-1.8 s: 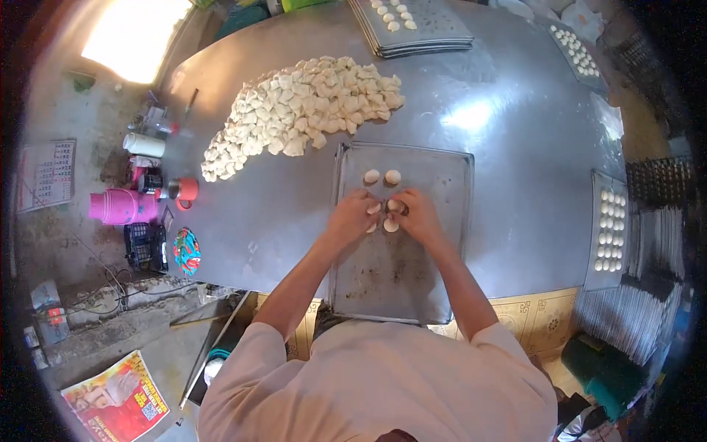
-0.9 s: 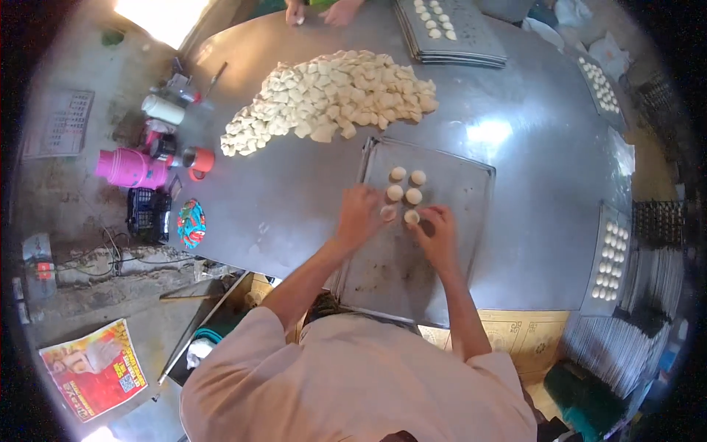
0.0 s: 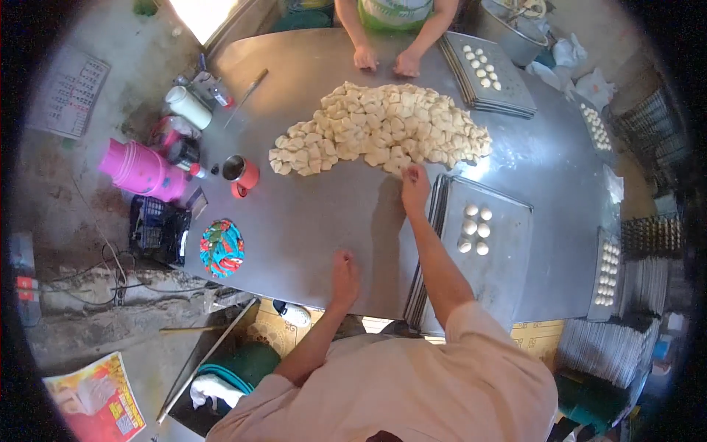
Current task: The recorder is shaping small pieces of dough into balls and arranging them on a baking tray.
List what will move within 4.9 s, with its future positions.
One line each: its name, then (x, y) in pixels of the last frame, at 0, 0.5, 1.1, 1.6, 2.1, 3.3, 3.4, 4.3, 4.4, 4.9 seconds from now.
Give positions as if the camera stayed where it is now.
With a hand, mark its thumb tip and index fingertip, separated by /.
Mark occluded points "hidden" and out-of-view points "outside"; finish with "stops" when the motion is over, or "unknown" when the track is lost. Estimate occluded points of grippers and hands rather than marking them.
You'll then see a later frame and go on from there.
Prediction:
dough ball: (347, 259) hidden hidden hidden hidden (419, 264) (456, 263) (462, 268) stops
dough ball: (411, 171) hidden hidden hidden hidden (441, 266) (473, 265) (479, 270) stops
dough ball: hidden hidden hidden hidden hidden hidden hidden (350, 224) (348, 241) hidden
left hand: (356, 258)/(350, 256) (369, 220)/(367, 207) (306, 245)/(304, 240) (319, 254)/(321, 242) (304, 252)/(305, 246) (410, 272)/(413, 260) (445, 272)/(450, 260) (357, 225)/(353, 219) (352, 243)/(351, 235) (296, 249)/(290, 239)
right hand: (402, 167)/(407, 168) (385, 222)/(373, 221) (373, 243)/(377, 242) (358, 250)/(360, 243) (366, 255)/(366, 243) (435, 276)/(441, 266) (462, 275)/(469, 266) (447, 253)/(452, 244) (418, 218)/(423, 206) (391, 217)/(398, 215)

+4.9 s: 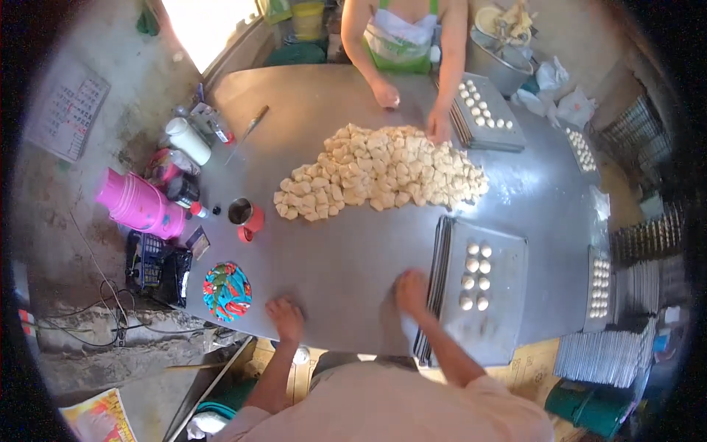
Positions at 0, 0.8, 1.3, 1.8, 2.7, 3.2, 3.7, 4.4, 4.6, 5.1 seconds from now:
left hand: (303, 292)/(296, 282) (309, 293)/(305, 284) (324, 305)/(323, 297) (336, 302)/(334, 291) (461, 326)/(464, 315) (456, 319)/(459, 308) (450, 297)/(451, 287) (362, 291)/(357, 285) (364, 295)/(362, 287) (294, 279)/(293, 273)
right hand: (395, 258)/(402, 256) (376, 287)/(377, 282) (369, 301)/(367, 292) (359, 302)/(360, 294) (470, 321)/(475, 313) (472, 315)/(475, 304) (476, 328)/(480, 318) (426, 282)/(429, 274) (393, 220)/(394, 210) (384, 262)/(390, 260)

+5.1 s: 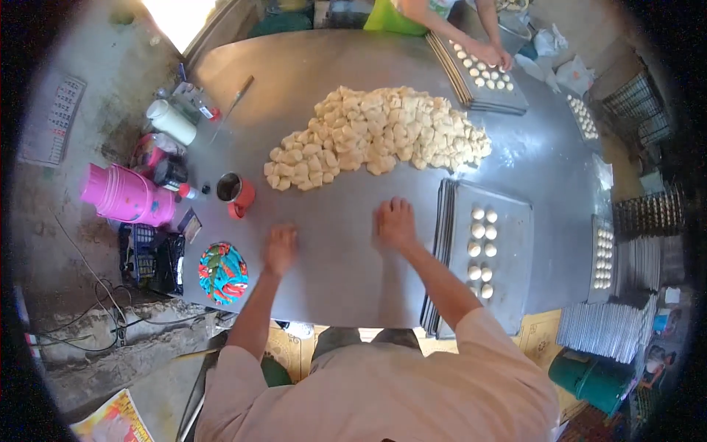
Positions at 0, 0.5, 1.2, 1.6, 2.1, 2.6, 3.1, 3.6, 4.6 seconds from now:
dough ball: hidden hidden hidden (336, 295) (351, 308) (404, 292) (474, 314) (468, 312) (468, 312)
dough ball: hidden hidden hidden (412, 282) (490, 307) (492, 306) (472, 307) (474, 307) (483, 310)
left hand: (291, 253)/(290, 247) (301, 268)/(299, 261) (332, 273)/(327, 263) (366, 278)/(364, 271) (349, 307)/(348, 295) (397, 291)/(385, 284) (461, 304)/(460, 293) (458, 316)/(458, 305) (411, 173)/(406, 166)
right hand: (385, 230)/(391, 227) (376, 254)/(377, 248) (359, 268)/(362, 260) (410, 286)/(413, 281) (489, 313)/(493, 304) (491, 314)/(495, 302) (475, 300)/(479, 290) (474, 309)/(475, 297) (493, 311)/(495, 308)

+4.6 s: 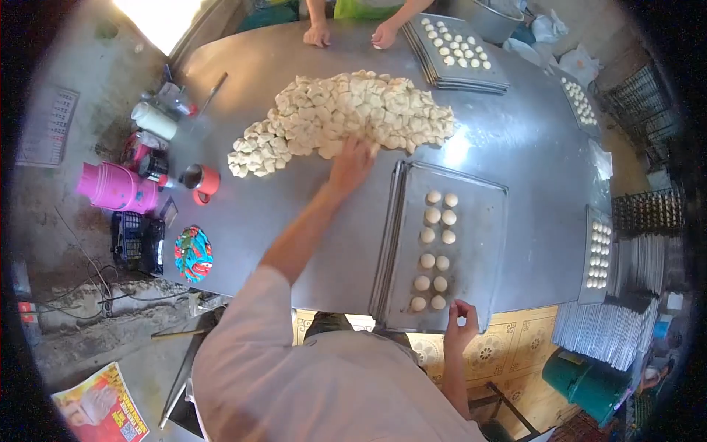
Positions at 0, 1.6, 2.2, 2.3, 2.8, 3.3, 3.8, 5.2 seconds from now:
dough ball: hidden hidden hidden hidden (264, 261) (471, 200) (470, 207) (470, 207)
dough ball: hidden hidden hidden hidden (322, 251) (489, 202) (488, 210) (488, 210)
left hand: (365, 155)/(360, 149) (276, 248)/(276, 244) (278, 258)/(279, 250) (270, 257)/(270, 249) (274, 256)/(269, 241) (465, 212)/(466, 201) (373, 103)/(366, 96) (275, 242)/(274, 236)
right hand: (453, 304)/(456, 301) (328, 245)/(327, 238) (324, 252)/(323, 248) (329, 253)/(330, 247) (317, 252)/(319, 247) (480, 212)/(487, 203) (494, 249)/(497, 246) (318, 232)/(320, 223)

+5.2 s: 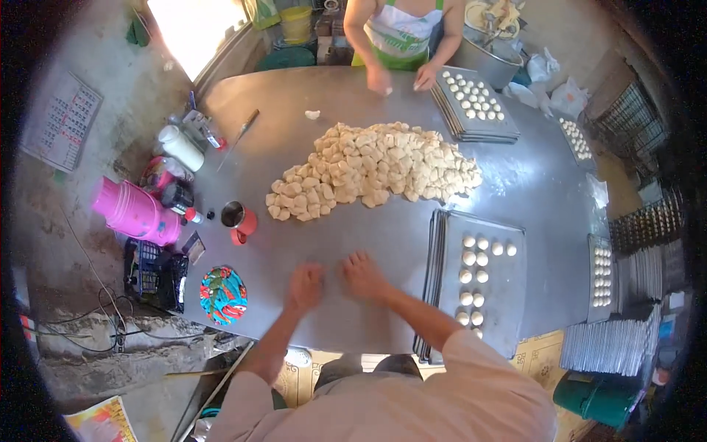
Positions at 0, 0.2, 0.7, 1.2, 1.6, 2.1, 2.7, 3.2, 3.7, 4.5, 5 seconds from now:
dough ball: hidden hidden hidden (325, 288) (500, 262) stops
dough ball: hidden hidden hidden (377, 289) (507, 263) (496, 269) (502, 267) (510, 265) stops
dough ball: hidden hidden hidden hidden hidden hidden hidden (381, 235) (291, 284) hidden hidden
left hand: (308, 287)/(306, 281) (303, 290)/(300, 283) (310, 307)/(306, 298) (334, 294)/(329, 281) (495, 273)/(497, 262) (491, 252)/(490, 242) (481, 236)/(477, 225) (376, 233)/(370, 226) (306, 289)/(300, 284) (313, 282)/(314, 272) (315, 299)/(315, 290)
right hand: (358, 278)/(358, 269) (367, 279)/(369, 271) (368, 297)/(366, 286) (379, 292)/(381, 283) (505, 272)/(509, 264) (497, 257)/(502, 245) (507, 275)/(512, 265) (469, 253)/(470, 249) (386, 269)/(391, 273) (366, 282)/(364, 275) (367, 301)/(365, 290)

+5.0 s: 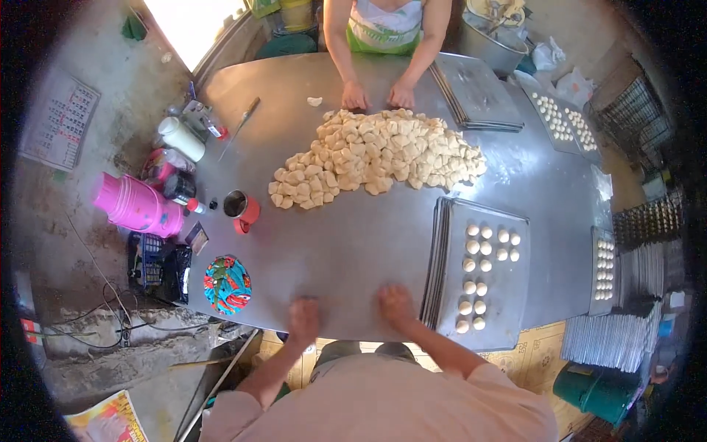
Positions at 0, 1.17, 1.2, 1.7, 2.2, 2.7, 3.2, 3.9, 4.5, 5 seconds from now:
dough ball: hidden hidden hidden hidden (440, 164) (344, 327) hidden hidden hidden (491, 284)
dough ball: hidden hidden hidden hidden hidden (405, 116) hidden hidden hidden (502, 281)
left hand: (319, 286)/(319, 278) (496, 260)/(495, 250) (496, 259)/(495, 249) (492, 280)/(491, 268) (446, 171)/(441, 165) (344, 306)/(342, 303) (295, 269)/(292, 259) (320, 277)/(317, 268) (321, 278)/(314, 264) (482, 293)/(486, 283)
right hand: (370, 289)/(369, 277) (505, 262)/(511, 255) (505, 261)/(510, 254) (501, 276)/(507, 266) (514, 290)/(517, 288) (402, 135)/(402, 129) (389, 243)/(394, 240) (375, 265)/(374, 259) (356, 278)/(357, 269) (495, 289)/(499, 281)

